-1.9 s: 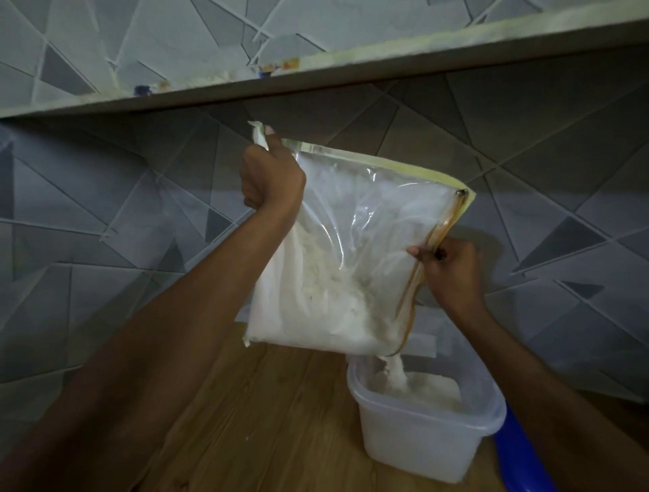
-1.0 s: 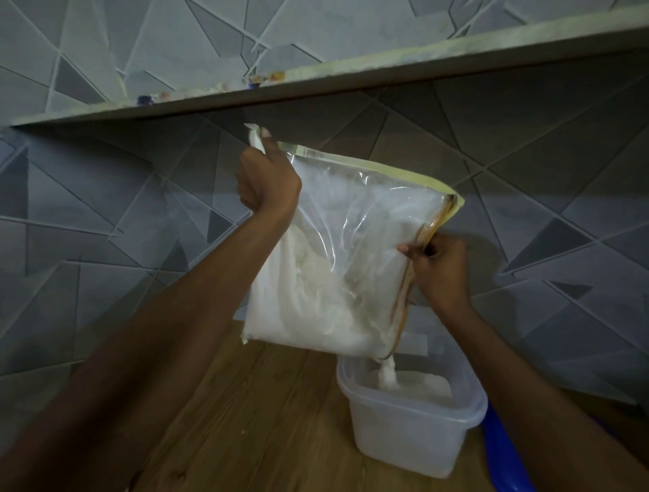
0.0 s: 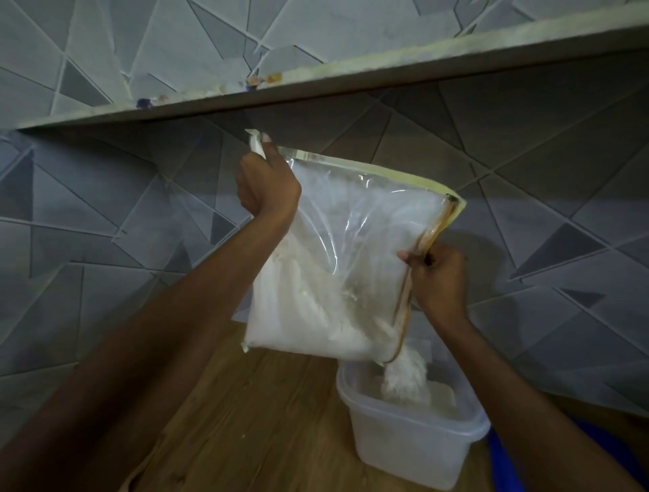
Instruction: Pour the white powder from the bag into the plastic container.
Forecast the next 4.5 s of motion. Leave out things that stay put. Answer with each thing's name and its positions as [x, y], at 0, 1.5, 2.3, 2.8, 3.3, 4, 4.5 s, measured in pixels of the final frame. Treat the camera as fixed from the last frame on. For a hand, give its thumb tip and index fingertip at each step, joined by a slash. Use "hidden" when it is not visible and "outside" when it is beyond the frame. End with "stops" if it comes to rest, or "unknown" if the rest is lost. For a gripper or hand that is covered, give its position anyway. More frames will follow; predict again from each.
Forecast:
left hand: [262, 133]/[267, 162] [258, 138]/[265, 166] [253, 139]/[262, 170] [254, 145]/[263, 173] [255, 138]/[264, 167] [244, 139]/[256, 169] [240, 143]/[250, 171]
right hand: [399, 251]/[410, 268] [400, 253]/[403, 262] [402, 248]/[406, 257] [398, 259]/[401, 264] [400, 256]/[403, 256] stops

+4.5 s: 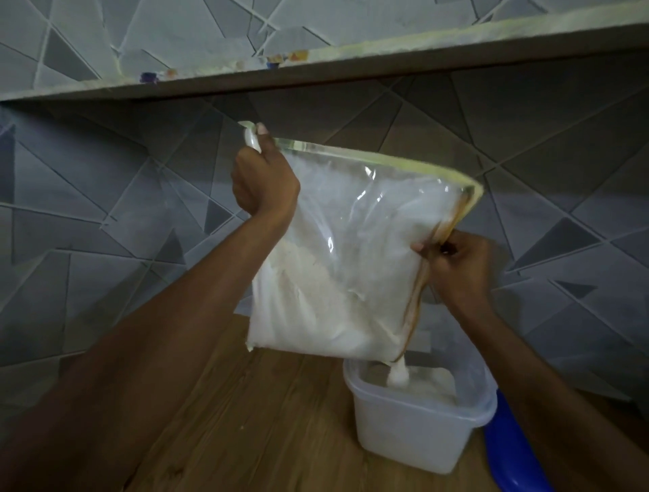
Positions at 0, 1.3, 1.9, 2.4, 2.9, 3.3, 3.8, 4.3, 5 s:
clear plastic zip bag with yellow trim: [345, 254] [359, 263] [338, 266] [349, 264] [375, 263] [392, 262] [393, 260] [402, 255] [405, 258]
left hand: [256, 124]/[263, 154] [291, 125]/[301, 159] [222, 174]/[276, 206] [283, 310]/[286, 324] [258, 301]/[280, 308] [264, 294]/[288, 299] [264, 282]/[289, 294] [274, 279]/[289, 287] [278, 278]/[295, 290]
right hand: [413, 245]/[414, 244] [315, 182]/[349, 171] [284, 168]/[308, 178] [285, 166]/[304, 177] [328, 156]/[339, 171] [361, 147]/[373, 165] [367, 152]/[382, 170] [395, 149]/[410, 169] [403, 146]/[415, 168]

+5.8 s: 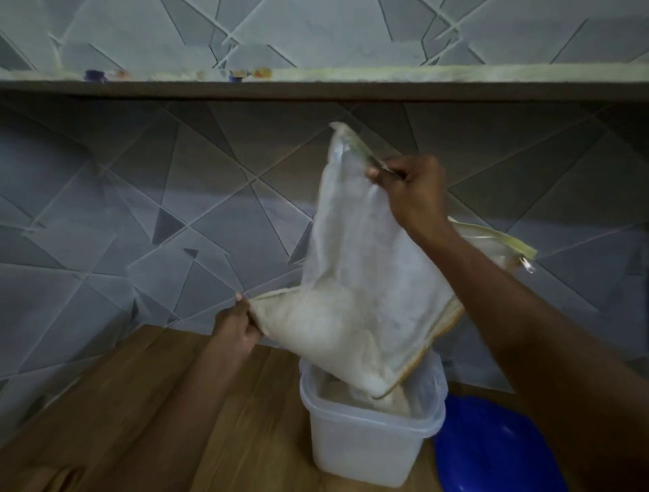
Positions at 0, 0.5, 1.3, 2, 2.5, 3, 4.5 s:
clear plastic zip bag with yellow trim: [373, 276] [373, 279] [375, 275] [372, 279] [368, 274] [361, 263] [357, 270]
right hand: [372, 168]/[378, 187] [377, 171]/[383, 191] [379, 160]/[391, 185] [377, 175]/[384, 191] [376, 170]/[378, 188] [367, 160]/[370, 176] [361, 175]/[362, 190]

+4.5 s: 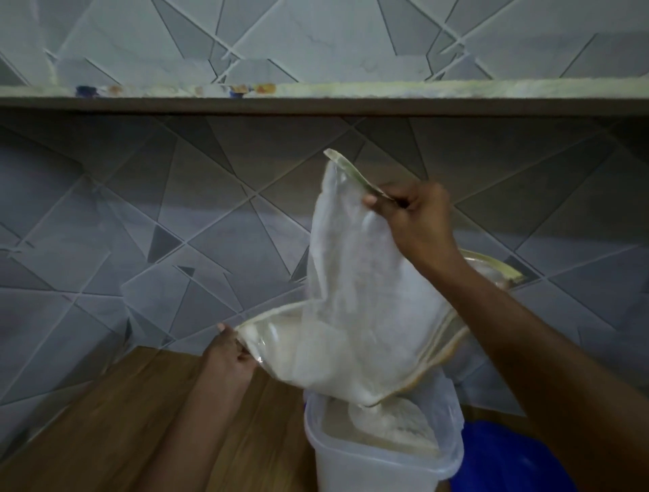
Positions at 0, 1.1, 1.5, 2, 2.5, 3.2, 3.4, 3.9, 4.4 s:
clear plastic zip bag with yellow trim: [365, 294] [379, 292] [373, 297] [375, 288] [373, 291] [383, 285] [382, 285] [380, 280] [385, 278]
left hand: [226, 328]/[238, 333] [227, 310]/[245, 315] [218, 306]/[236, 314] [215, 291]/[241, 300] [210, 291]/[235, 299] [224, 272]/[242, 277] [223, 271]/[241, 278] [232, 263]/[253, 268] [240, 250]/[260, 258]
right hand: [370, 195]/[372, 211] [406, 177]/[407, 198] [399, 184]/[401, 202] [409, 179]/[412, 192] [407, 185]/[410, 206] [433, 186]/[440, 201] [436, 191]/[444, 208] [443, 191]/[444, 206] [450, 192]/[447, 202]

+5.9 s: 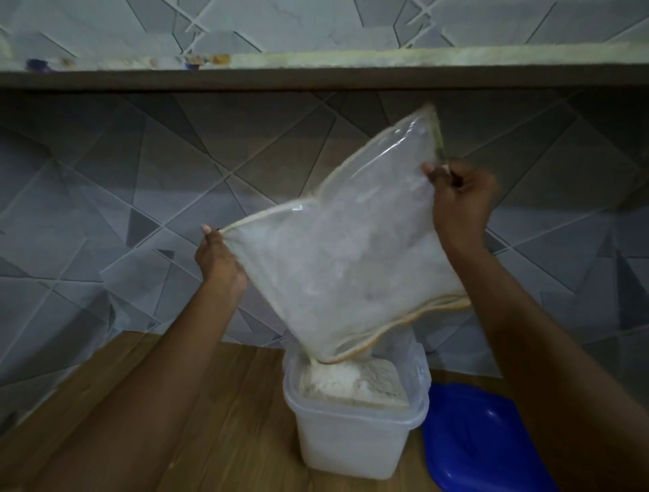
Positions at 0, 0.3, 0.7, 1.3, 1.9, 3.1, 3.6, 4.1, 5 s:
clear plastic zip bag with yellow trim: [360, 243] [367, 237] [362, 234] [359, 238] [352, 247] [364, 234] [357, 235] [325, 226] [214, 275]
left hand: [212, 223]/[233, 231] [210, 221]/[229, 227] [203, 220]/[226, 223] [199, 210]/[220, 216] [191, 213]/[215, 221] [183, 214]/[215, 226] [183, 214]/[196, 227] [276, 215]/[269, 197] [133, 239]/[146, 243]
right hand: [427, 164]/[432, 188] [435, 157]/[440, 171] [436, 154]/[436, 175] [437, 149]/[441, 167] [429, 156]/[432, 182] [440, 140]/[436, 145] [410, 133]/[422, 151] [346, 113]/[352, 129] [292, 270]/[295, 266]

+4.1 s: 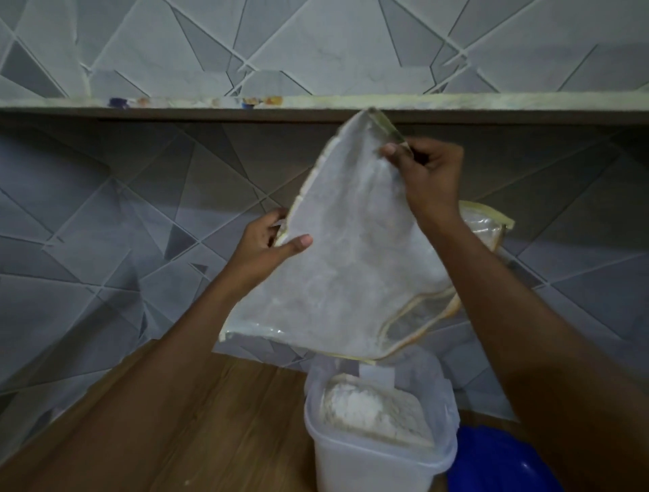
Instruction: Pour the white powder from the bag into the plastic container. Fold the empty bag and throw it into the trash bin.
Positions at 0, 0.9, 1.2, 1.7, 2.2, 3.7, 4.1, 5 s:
clear plastic zip bag with yellow trim: [357, 254] [246, 293] [213, 345] [187, 400] [185, 442] [194, 442] stops
blue plastic lid: [499, 464] [499, 464] [499, 464] [499, 464] [499, 464] [499, 464] outside outside
left hand: [311, 240]/[305, 222] [178, 255]/[188, 259] [124, 330]/[141, 335] [109, 435]/[112, 441] [120, 476]/[112, 490] outside outside outside/[508, 476]
right hand: [384, 148]/[389, 164] [320, 293]/[322, 289] [273, 314]/[280, 297] [229, 350]/[231, 334] [223, 374]/[224, 364] outside outside [605, 459]/[609, 459]

